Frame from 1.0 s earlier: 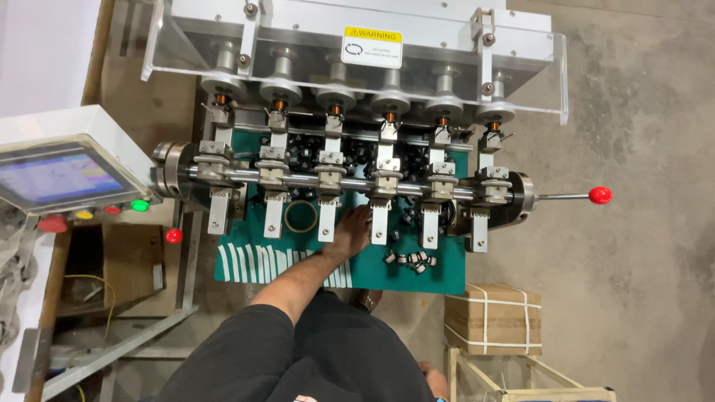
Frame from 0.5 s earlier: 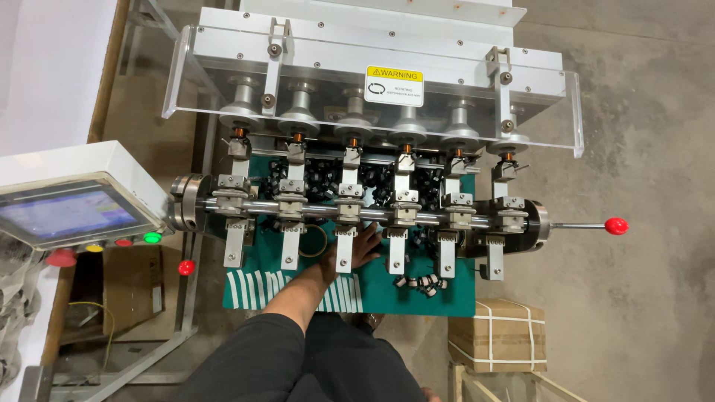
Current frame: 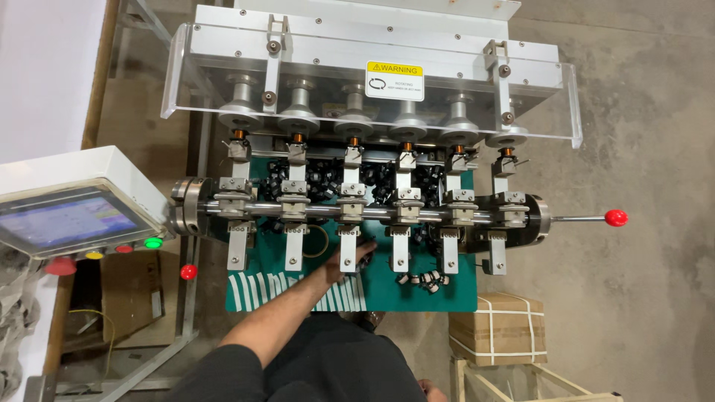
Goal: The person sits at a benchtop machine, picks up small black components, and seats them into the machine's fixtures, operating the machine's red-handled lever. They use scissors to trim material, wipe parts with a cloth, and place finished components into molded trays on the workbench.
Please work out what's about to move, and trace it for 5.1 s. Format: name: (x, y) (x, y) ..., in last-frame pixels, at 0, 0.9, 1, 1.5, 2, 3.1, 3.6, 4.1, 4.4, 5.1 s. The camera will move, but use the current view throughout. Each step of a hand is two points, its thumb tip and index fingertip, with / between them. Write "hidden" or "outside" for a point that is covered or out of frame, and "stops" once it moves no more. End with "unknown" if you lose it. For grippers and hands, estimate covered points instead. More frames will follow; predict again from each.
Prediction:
handful of small black components: (364, 254) (351, 305) (357, 307) (405, 296) (393, 314) (401, 314) (398, 313) (390, 290) (375, 299) (371, 302)
small black bobbin: hidden (375, 288) (381, 290) (464, 277) (469, 265) (489, 275) stops
small black bobbin: hidden hidden hidden hidden hidden (434, 302) (425, 314) (428, 278) (429, 264) (434, 264)
left hand: (383, 244)/(383, 243) (364, 280)/(369, 303) (370, 280)/(375, 299) (422, 300)/(426, 288) (404, 306)/(401, 294) (415, 289)/(413, 290) (412, 319)/(417, 296) (403, 297)/(400, 276) (390, 301)/(387, 289) (391, 304)/(386, 286)
right hand: (409, 376)/(409, 372) (372, 294)/(371, 278) (375, 294)/(380, 280) (459, 279)/(456, 273) (465, 267)/(458, 263) (426, 302)/(422, 289) (428, 297)/(407, 304) (424, 275)/(413, 273) (428, 261)/(413, 259) (432, 258)/(419, 258)

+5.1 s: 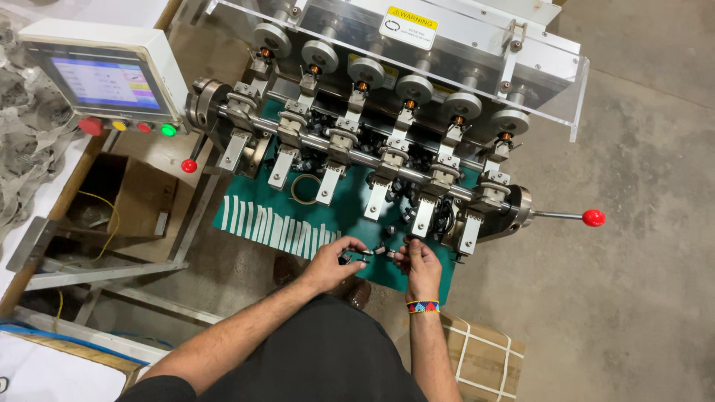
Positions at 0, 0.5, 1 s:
handful of small black components: (345, 258) (342, 254) (319, 262)
small black bobbin: hidden (373, 247) (380, 229)
left hand: (363, 265)/(364, 248) (357, 252)/(357, 234) (326, 246)/(329, 245)
right hand: (417, 239)/(405, 239) (372, 253)/(369, 249) (379, 234)/(372, 232)

